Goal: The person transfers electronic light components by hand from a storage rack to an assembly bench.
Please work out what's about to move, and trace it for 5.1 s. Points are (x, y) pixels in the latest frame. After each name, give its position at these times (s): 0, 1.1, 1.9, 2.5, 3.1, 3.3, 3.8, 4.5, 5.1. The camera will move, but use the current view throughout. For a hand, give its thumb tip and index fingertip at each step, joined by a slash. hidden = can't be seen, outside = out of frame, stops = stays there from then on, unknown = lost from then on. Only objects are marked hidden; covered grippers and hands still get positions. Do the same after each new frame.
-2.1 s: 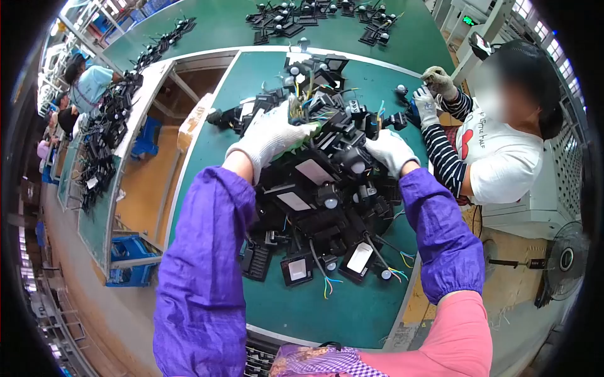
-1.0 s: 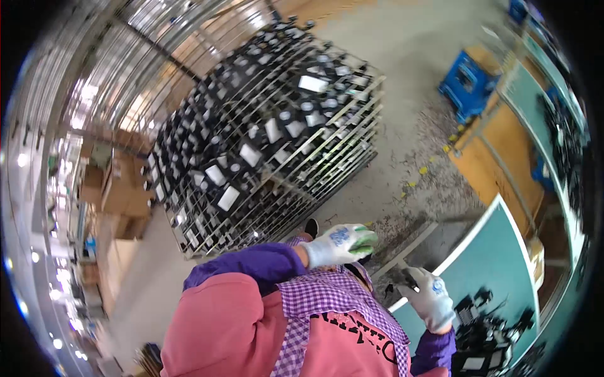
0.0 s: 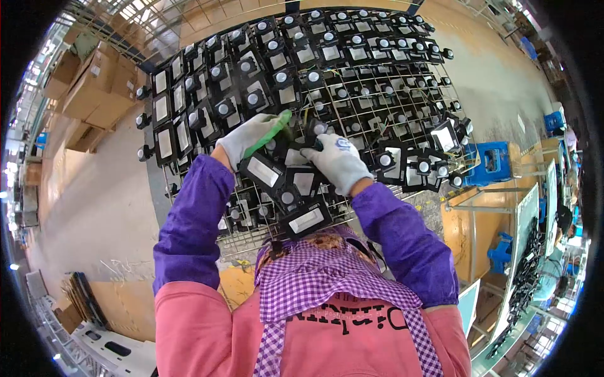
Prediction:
bunch of black sensor floodlights: (283, 174) (296, 183) (294, 180) (296, 165) (296, 166) (288, 168) (208, 196) (263, 195) (279, 188)
left hand: (283, 116)/(284, 128) (251, 163)/(232, 146) (258, 136)/(261, 136) (296, 121)/(289, 121) (307, 128)/(300, 113) (283, 121)/(278, 111) (170, 152)/(188, 152) (267, 136)/(275, 134) (291, 142)/(293, 145)
right hand: (309, 150)/(320, 144) (382, 133)/(376, 136) (384, 160)/(374, 146) (359, 128)/(360, 126) (289, 109)/(286, 98) (278, 100)/(273, 90) (297, 194)/(294, 177) (308, 155)/(300, 124) (466, 180)/(466, 177)

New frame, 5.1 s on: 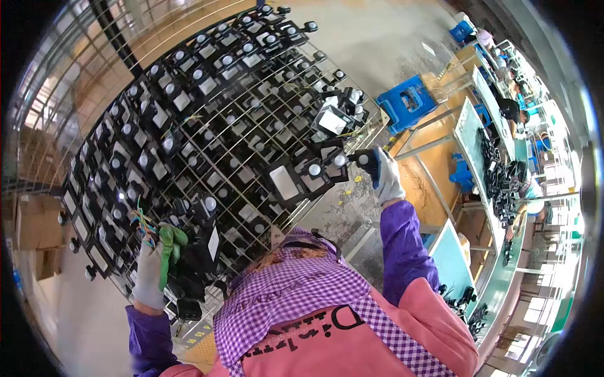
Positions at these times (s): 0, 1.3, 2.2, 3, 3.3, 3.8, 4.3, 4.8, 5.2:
bunch of black sensor floodlights: (196, 254) (214, 241) (205, 253) (173, 262) (195, 245) (235, 228) (238, 215) (230, 202) (230, 195)
pair of black sensor floodlights: (336, 113) (336, 113) (336, 113) (336, 113) (336, 113) (336, 113) (336, 113) (332, 130) (332, 98)
small bunch of black sensor floodlights: (311, 172) (281, 192) (275, 195) (213, 180) (187, 162) (246, 155) hidden hidden hidden
left hand: (166, 230)/(172, 229) (201, 215)/(210, 219) (177, 234)/(188, 236) (143, 240)/(141, 234) (187, 222)/(175, 198) (228, 212)/(211, 194) (205, 200)/(198, 196) (206, 207)/(199, 193) (200, 199)/(199, 196)
right hand: (372, 152)/(372, 147) (288, 162)/(288, 159) (271, 163)/(259, 159) (204, 150)/(204, 139) (186, 197)/(180, 194) (204, 201)/(195, 172) (234, 189)/(220, 155) (313, 93)/(310, 92) (338, 64)/(333, 64)

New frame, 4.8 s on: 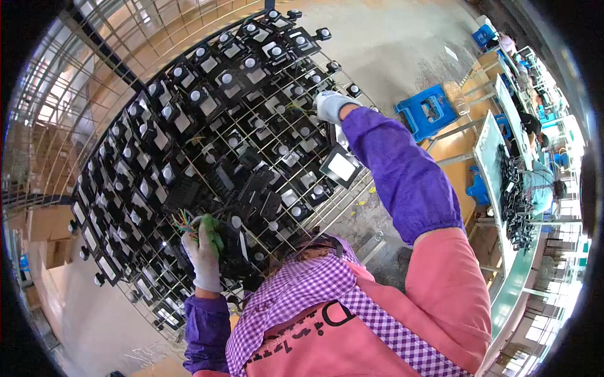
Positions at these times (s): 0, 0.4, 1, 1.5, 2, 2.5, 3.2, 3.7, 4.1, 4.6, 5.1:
bunch of black sensor floodlights: (231, 226) (231, 220) (226, 224) (279, 180) (416, 243) (471, 312) (474, 344) (456, 343) (453, 347) (456, 347) (458, 342)
pair of black sensor floodlights: (340, 153) (335, 128) (358, 201) (395, 252) (441, 308) (432, 360) (436, 354) (442, 359) outside (440, 368) (441, 365)
left hand: (208, 230)/(202, 216) (201, 225)/(201, 220) (196, 239)/(194, 232) (252, 189)/(255, 174) (441, 241)/(437, 236) (496, 315)/(492, 316) (488, 348)/(487, 343) (473, 343)/(470, 340) (467, 342)/(466, 339) (467, 347)/(469, 342) (472, 344)/(476, 339)
right hand: (321, 113)/(319, 110) (342, 90)/(337, 88) (399, 173)/(397, 164) (426, 241)/(427, 235) (459, 309)/(459, 307) (437, 367)/(439, 366) (431, 367)/(428, 367) (439, 374)/(433, 376) outside outside (443, 372)/(439, 371)

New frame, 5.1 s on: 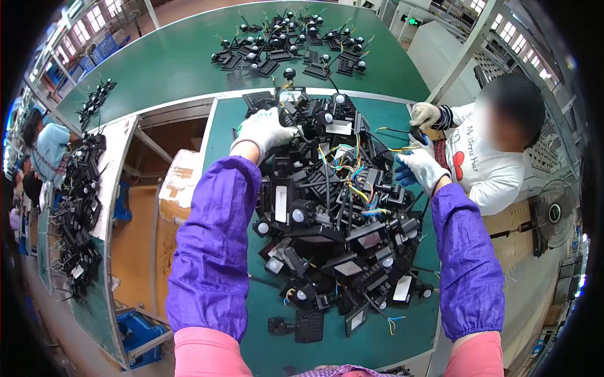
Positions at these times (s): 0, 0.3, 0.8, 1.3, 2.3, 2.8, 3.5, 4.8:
left hand: (298, 131)/(274, 114) (283, 164)/(268, 139) outside outside outside unknown
right hand: (398, 153)/(397, 160) (434, 178)/(433, 185) (412, 374)/(407, 372) (380, 372)/(370, 373) outside outside unknown

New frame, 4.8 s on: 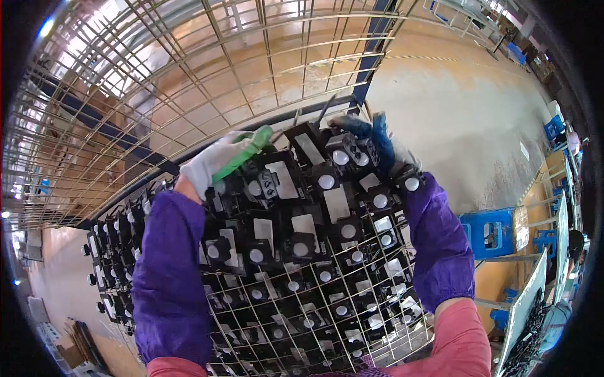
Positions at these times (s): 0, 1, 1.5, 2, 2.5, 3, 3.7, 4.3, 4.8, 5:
bunch of black sensor floodlights: (307, 170) (317, 289) (296, 285) (291, 293) (274, 299) (270, 305) (294, 316) outside outside outside
bunch of black sensor floodlights: (316, 226) (316, 226) (316, 226) (316, 226) (316, 226) (316, 226) (361, 314) (360, 317) (357, 332) (363, 341)
left hand: (256, 138)/(257, 139) (292, 306)/(291, 256) (290, 262)/(288, 228) (285, 275)/(288, 250) (294, 280)/(289, 259) (325, 266)/(322, 264) (352, 293)/(343, 298) outside outside outside
right hand: (378, 116)/(335, 124) (321, 269)/(302, 258) (330, 276)/(316, 259) (327, 302)/(312, 282) (325, 308)/(315, 282) (326, 329)/(324, 290) (409, 290)/(401, 290) (390, 295)/(383, 287) (360, 319)/(364, 319) (366, 325)/(367, 335)

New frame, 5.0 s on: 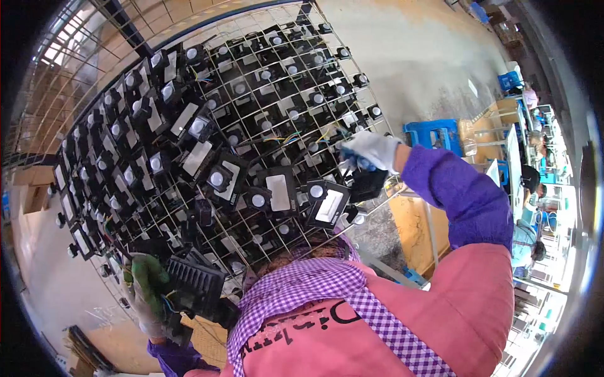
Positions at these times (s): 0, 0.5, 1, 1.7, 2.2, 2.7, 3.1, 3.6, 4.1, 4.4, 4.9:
bunch of black sensor floodlights: (196, 287) (192, 281) (195, 280) (174, 281) (171, 283) (163, 287) (165, 274) (195, 277) (193, 281) (188, 272) (185, 285)
bunch of black sensor floodlights: (340, 193) (334, 200) (305, 193) (263, 178) (257, 171) (235, 172) (216, 184) (230, 211) (209, 203) (177, 217) (163, 220)
left hand: (137, 261)/(149, 263) (133, 251)/(146, 249) (145, 254)/(136, 240) (129, 251)/(139, 244) (132, 251)/(141, 245) (130, 251)/(139, 244) (124, 243)/(133, 241) (160, 216)/(168, 212) (148, 214)/(162, 210) (153, 207)/(155, 194) (136, 229)/(140, 198)
right hand: (341, 149)/(345, 159) (361, 178)/(349, 168) (319, 166)/(306, 161) (265, 146)/(257, 142) (250, 134)/(263, 140) (216, 153)/(218, 145) (206, 151)/(208, 155) (193, 229)/(190, 206) (183, 258)/(183, 232) (149, 259)/(143, 235) (144, 257)/(144, 228)

